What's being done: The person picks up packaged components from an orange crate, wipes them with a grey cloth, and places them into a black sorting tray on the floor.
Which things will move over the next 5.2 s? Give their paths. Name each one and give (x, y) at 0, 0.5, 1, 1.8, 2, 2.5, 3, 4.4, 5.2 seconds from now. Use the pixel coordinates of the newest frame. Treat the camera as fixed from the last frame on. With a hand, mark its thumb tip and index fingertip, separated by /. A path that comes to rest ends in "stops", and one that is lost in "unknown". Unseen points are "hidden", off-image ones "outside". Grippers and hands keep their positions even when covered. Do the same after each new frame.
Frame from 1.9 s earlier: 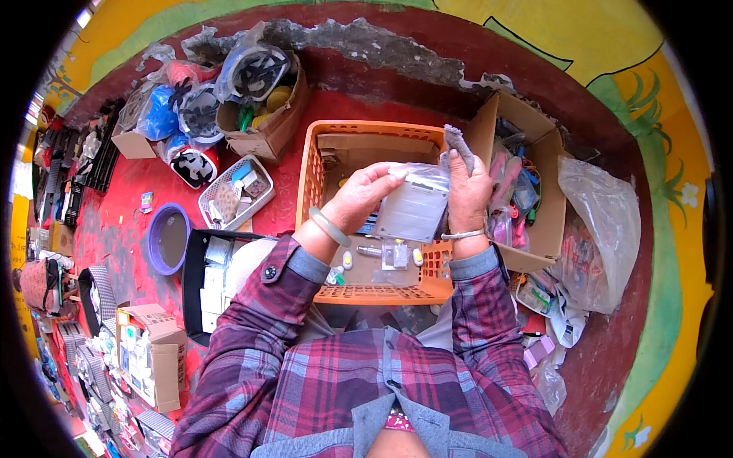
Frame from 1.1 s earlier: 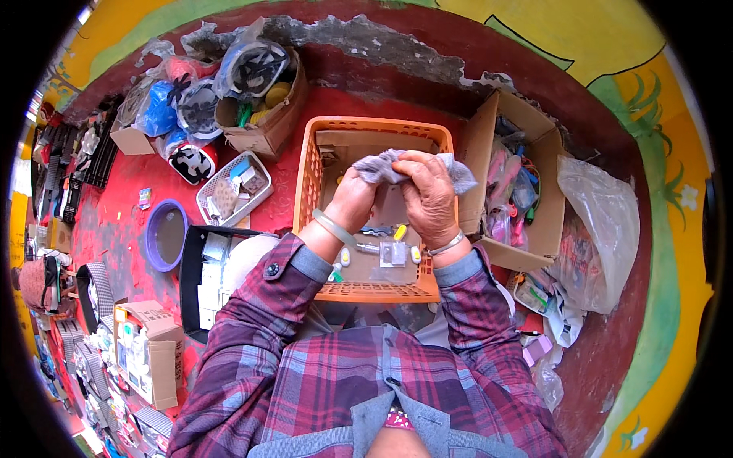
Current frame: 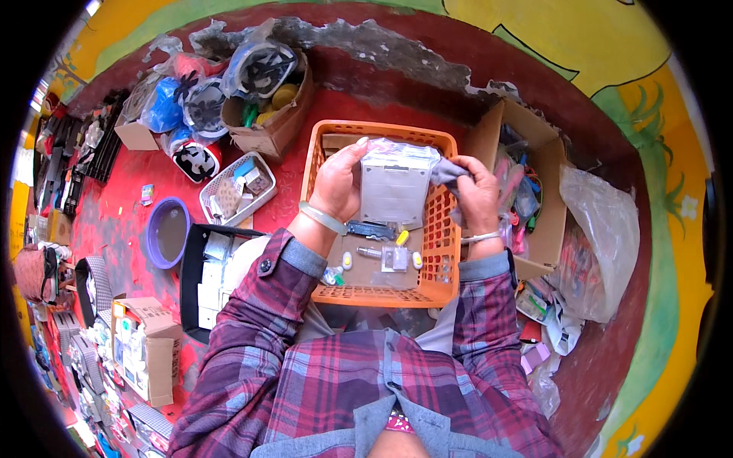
white device in clear zip bag: (395, 185) (393, 179) (390, 159) (410, 215) (413, 204) (407, 208) (400, 180) (384, 203) (386, 168)
grey cloth: (448, 174) (430, 218) (402, 198) (403, 179) (424, 174) (411, 178) (490, 176) (373, 153) (451, 171)
left hand: (364, 141)/(385, 141) (356, 136)/(376, 132) (382, 163)/(406, 157) (413, 199)/(423, 180) (405, 199)/(423, 180) (399, 192)/(420, 172) (370, 150)/(403, 148) (363, 154)/(402, 151) (368, 163)/(387, 146)
right hand: (459, 176)/(449, 161) (422, 189)/(410, 188) (384, 202)/(398, 180) (425, 182)/(412, 172) (443, 179)/(431, 168) (436, 184)/(417, 168) (517, 156)/(514, 140) (390, 186)/(382, 155) (467, 157)/(458, 144)

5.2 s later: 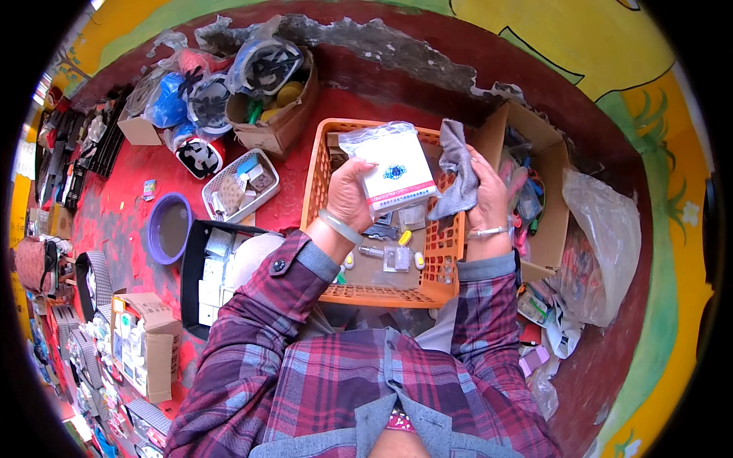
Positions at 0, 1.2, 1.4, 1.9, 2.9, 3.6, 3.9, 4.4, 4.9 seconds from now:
white device in clear zip bag: (392, 167) (392, 157) (395, 155) (407, 164) (413, 194) (419, 198) (407, 193) (392, 231) (401, 212)
grey cloth: (456, 172) (469, 186) (418, 179) (426, 202) (444, 184) (458, 180) (481, 177) (419, 182) (432, 176)
left hand: (374, 162)/(393, 145) (387, 159)/(390, 137) (401, 167)/(399, 143) (411, 186)/(412, 156) (416, 200)/(424, 176) (417, 206)/(427, 183) (400, 201)/(415, 178) (397, 230)/(407, 214) (404, 193)/(407, 185)
right hand: (472, 158)/(463, 145) (509, 160)/(494, 149) (426, 175)/(433, 144) (446, 160)/(454, 145) (443, 166)/(445, 149) (469, 159)/(464, 153) (509, 154)/(484, 137) (428, 187)/(418, 155) (431, 171)/(434, 163)

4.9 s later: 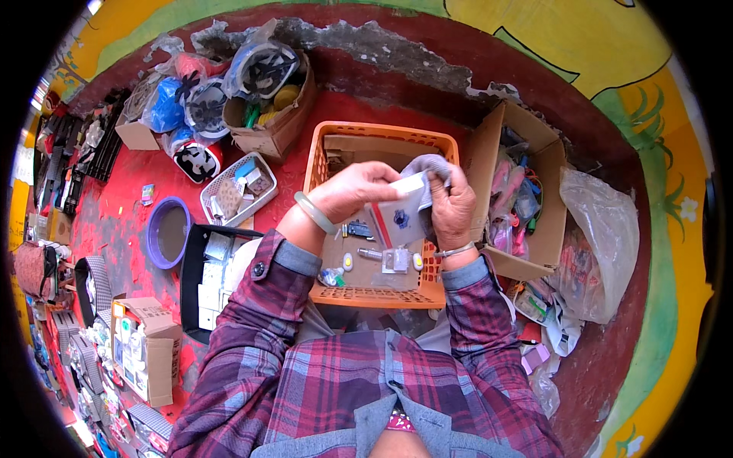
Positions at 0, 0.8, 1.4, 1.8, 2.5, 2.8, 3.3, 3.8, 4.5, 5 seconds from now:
white device in clear zip bag: (399, 213) (424, 188) (428, 190) (413, 194) (419, 216) (422, 217) (412, 206) (410, 203) (402, 193) (399, 223)
grey cloth: (429, 177) (469, 170) (473, 184) (463, 165) (431, 188) (449, 187) (422, 174) (440, 190) (461, 176) (410, 187)
left hand: (401, 194)/(404, 186) (425, 198)/(428, 182) (424, 204)/(425, 186) (413, 204)/(412, 195) (420, 236)/(419, 219) (416, 234)/(415, 218) (412, 218)/(406, 204) (410, 185)/(414, 177) (386, 159)/(394, 164) (403, 184)/(405, 180)
right hand: (428, 172)/(431, 164) (469, 159)/(465, 157) (488, 159)/(479, 161) (476, 168)/(462, 150) (439, 165)/(430, 180) (464, 159)/(444, 168) (428, 178)/(420, 171) (448, 168)/(441, 164) (493, 155)/(475, 146) (414, 193)/(407, 178)

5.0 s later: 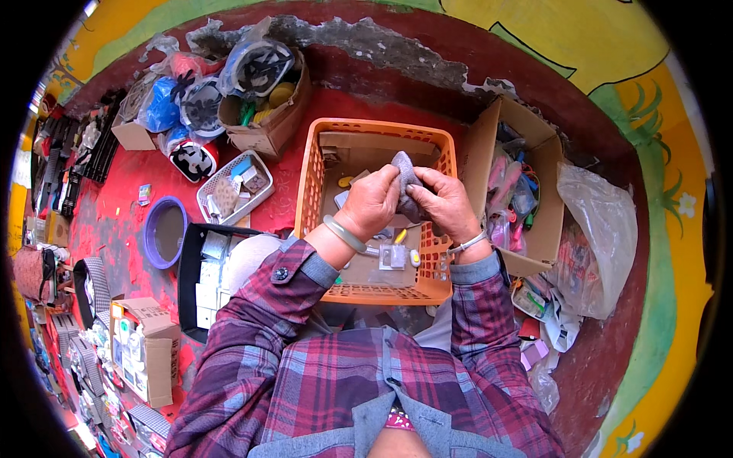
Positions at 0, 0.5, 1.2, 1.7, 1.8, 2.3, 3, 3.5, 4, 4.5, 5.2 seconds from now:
white device in clear zip bag: (395, 220) (391, 219) (387, 198) (337, 153) (351, 161) (378, 176) (405, 168) (412, 197) (411, 193) (398, 173) (405, 165)
grey cloth: (405, 183) (406, 202) (418, 207) (460, 191) (449, 184) (407, 183) (449, 164) (424, 175) (470, 158) (481, 187) (437, 184)
left hand: (398, 180)/(401, 176) (399, 177)/(396, 178) (381, 158)/(379, 163) (281, 113)/(300, 121) (302, 116)/(319, 127) (346, 135)/(359, 143) (402, 185)/(402, 165) (409, 219)/(410, 193) (399, 210)/(409, 184) (384, 187)/(399, 160) (405, 186)/(408, 159)
right hand: (410, 189)/(403, 174) (405, 192)/(407, 180) (417, 193)/(418, 182) (488, 178)/(470, 160) (490, 167)/(460, 149) (402, 179)/(408, 152) (440, 168)/(442, 141) (435, 160)/(432, 148) (502, 152)/(491, 140) (505, 161)/(483, 151) (438, 172)/(425, 159)

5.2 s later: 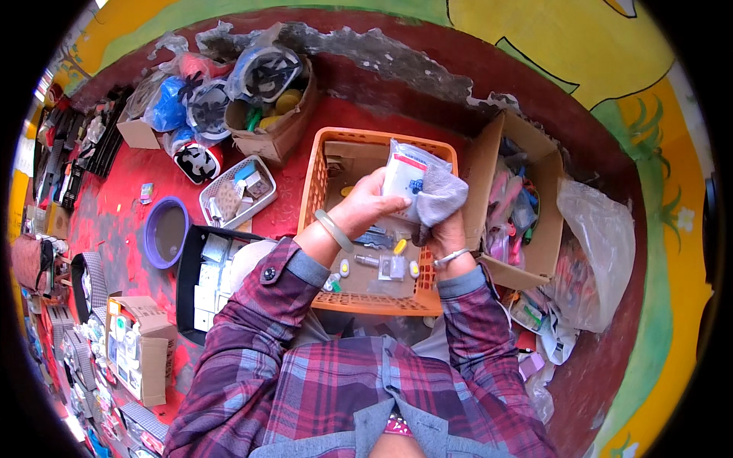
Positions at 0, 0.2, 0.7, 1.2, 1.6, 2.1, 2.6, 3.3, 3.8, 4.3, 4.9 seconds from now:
white device in clear zip bag: (410, 177) (418, 176) (405, 195) (403, 177) (400, 162) (408, 197) (404, 203) (397, 206) (401, 192) (396, 203) (402, 169)
grey cloth: (440, 197) (450, 195) (459, 190) (411, 208) (389, 230) (445, 200) (450, 208) (428, 203) (403, 214) (412, 239) (402, 230)
left hand: (409, 198)/(413, 172) (416, 199)/(415, 175) (386, 165)/(404, 167) (391, 179)/(409, 170) (375, 168)/(399, 161) (386, 171)/(413, 172) (378, 168)/(402, 172) (374, 166)/(397, 174) (367, 161)/(393, 172) (363, 152)/(387, 162) (395, 182)/(394, 149)
right hand: (441, 186)/(429, 172) (448, 181)/(439, 170) (448, 178)/(444, 171) (393, 191)/(419, 156) (375, 205)/(405, 162) (420, 191)/(425, 168) (421, 187)/(422, 177) (443, 179)/(422, 176) (435, 178)/(408, 185) (417, 195)/(390, 192) (423, 185)/(414, 177)

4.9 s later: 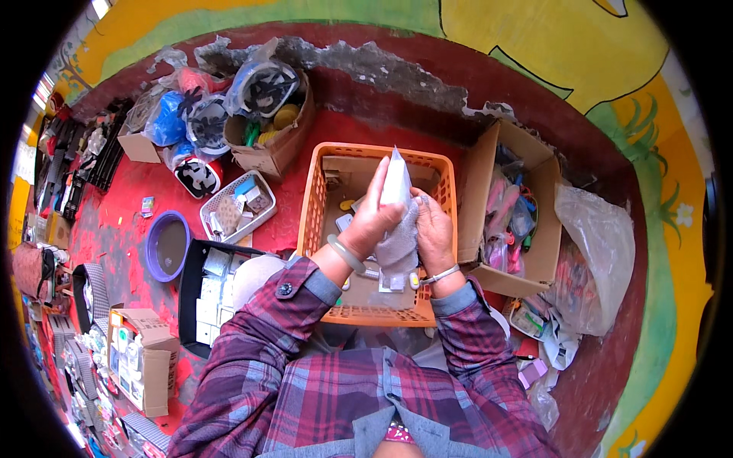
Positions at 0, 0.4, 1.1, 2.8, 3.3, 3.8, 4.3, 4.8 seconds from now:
white device in clear zip bag: (396, 183) (382, 195) (395, 208) (392, 210) (375, 197) (371, 194) (373, 201) (374, 190)
grey cloth: (399, 243) (463, 201) (437, 201) (441, 195) (364, 237) (416, 208) (371, 236) (446, 196)
left hand: (390, 197)/(388, 163) (338, 162)/(389, 160) (360, 178)/(410, 180) (357, 167)/(407, 178) (342, 169)/(386, 181) (329, 166)/(380, 165) (347, 177)/(390, 181) (329, 154)/(384, 152)
right hand: (418, 198)/(410, 190) (508, 185)/(485, 166) (446, 183)/(447, 172) (448, 183)/(445, 175) (372, 240)/(365, 222) (428, 215)/(428, 192) (383, 238)/(372, 211) (455, 203)/(444, 172)

